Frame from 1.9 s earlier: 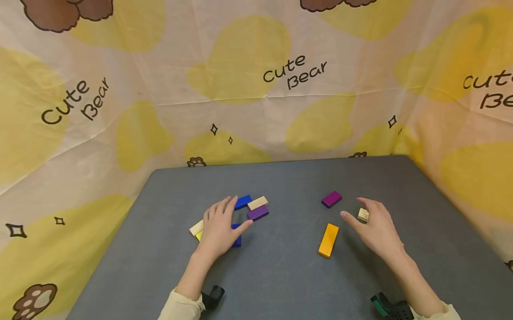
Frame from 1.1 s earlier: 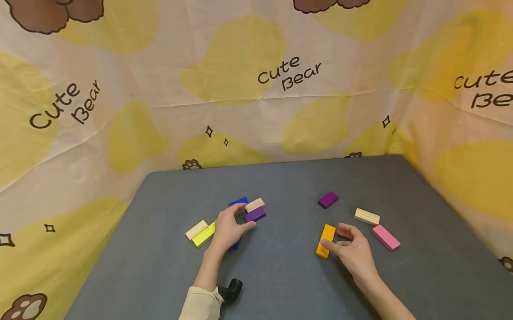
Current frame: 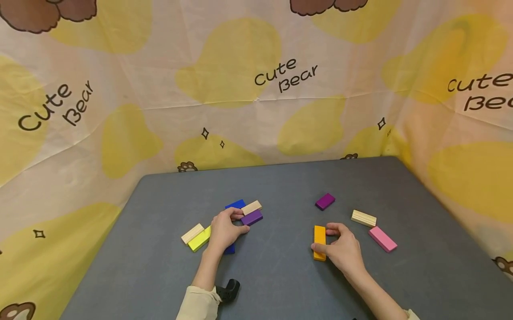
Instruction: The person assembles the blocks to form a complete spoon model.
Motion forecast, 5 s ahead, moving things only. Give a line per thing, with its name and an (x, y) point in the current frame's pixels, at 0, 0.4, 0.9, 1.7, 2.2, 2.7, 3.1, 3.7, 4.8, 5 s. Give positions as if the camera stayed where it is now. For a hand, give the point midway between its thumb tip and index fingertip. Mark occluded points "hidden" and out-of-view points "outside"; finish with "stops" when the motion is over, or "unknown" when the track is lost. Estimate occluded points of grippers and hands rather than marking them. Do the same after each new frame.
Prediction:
orange block: (320, 243) (318, 243) (318, 243) (306, 235) (292, 233) (291, 233) (289, 233) stops
left hand: (242, 221) (241, 221) (242, 221) (241, 221) (242, 221) (242, 221) (242, 221) (242, 221) (244, 222) (251, 214)
right hand: (316, 237) (313, 235) (312, 236) (302, 230) (287, 229) (287, 233) stops

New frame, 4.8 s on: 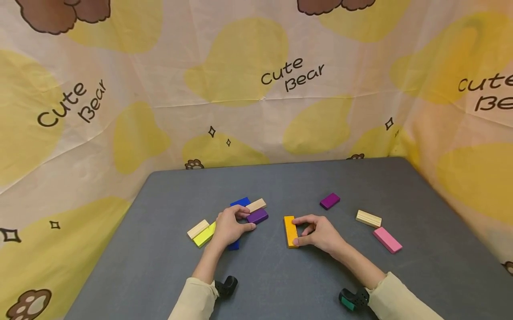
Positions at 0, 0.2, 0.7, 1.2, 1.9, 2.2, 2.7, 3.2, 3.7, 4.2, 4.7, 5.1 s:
violet block: (257, 217) (264, 210) (285, 205) (288, 212) stops
left hand: (249, 219) (256, 212) (276, 207) (279, 212) (279, 213) (278, 212) (275, 215) (285, 233) stops
right hand: (289, 233) (289, 233) (289, 233) (289, 233) (289, 234) (288, 233) (288, 233) (290, 232) (290, 231) (290, 231) (309, 231) (378, 229)

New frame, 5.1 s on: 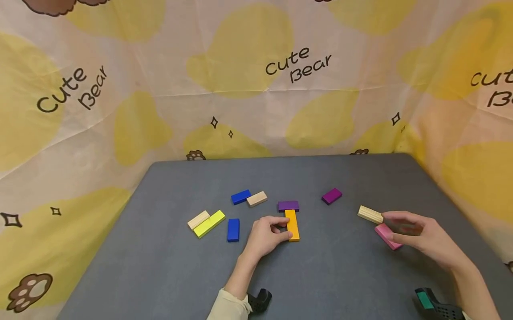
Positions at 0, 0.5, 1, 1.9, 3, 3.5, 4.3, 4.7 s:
pink block: (388, 236) (389, 236) (390, 238) (390, 239) (387, 237) (378, 238) (311, 254) (300, 254)
right hand: (381, 226) (384, 233) (384, 236) (383, 239) (381, 238) (371, 240) (304, 259) (294, 261)

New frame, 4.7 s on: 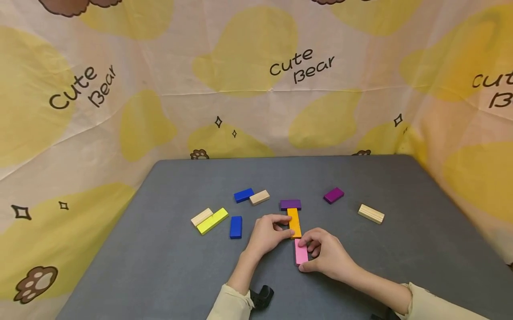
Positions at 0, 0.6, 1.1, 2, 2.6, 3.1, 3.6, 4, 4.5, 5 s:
striped natural wood block: (371, 213) (371, 213) (371, 213) (371, 213) (371, 214) (371, 214) (370, 216) (370, 216) (368, 217) (329, 240)
right hand: (295, 258) (294, 257) (294, 257) (355, 210) (370, 209) (368, 214) (368, 215) (368, 215) (365, 215) (327, 240)

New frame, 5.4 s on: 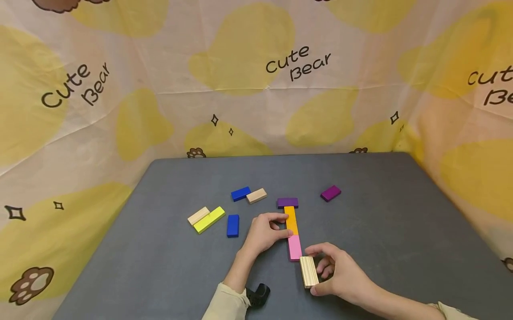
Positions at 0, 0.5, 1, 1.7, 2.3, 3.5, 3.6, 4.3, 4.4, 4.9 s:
striped natural wood block: (309, 271) (304, 273) (298, 273) stops
left hand: (286, 226) (286, 226) (286, 225) (286, 225) (286, 225) (286, 225) (286, 225) (285, 222) (279, 219) (211, 217)
right hand: (305, 272) (298, 277) (294, 277) (294, 277) (296, 253) (292, 256) stops

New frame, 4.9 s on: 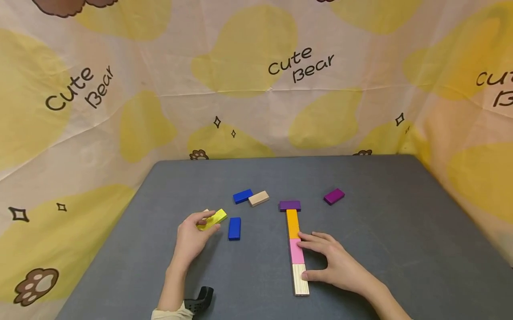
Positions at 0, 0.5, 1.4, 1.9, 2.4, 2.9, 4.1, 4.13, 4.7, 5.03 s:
long yellow block: (212, 220) (212, 222) (212, 222) (212, 222) (211, 218) (211, 216) (285, 189) (287, 189) (288, 196) (289, 197)
left hand: (212, 220) (207, 224) (208, 225) (208, 223) (206, 221) (206, 218) (279, 189) (280, 190) (283, 193) (276, 193)

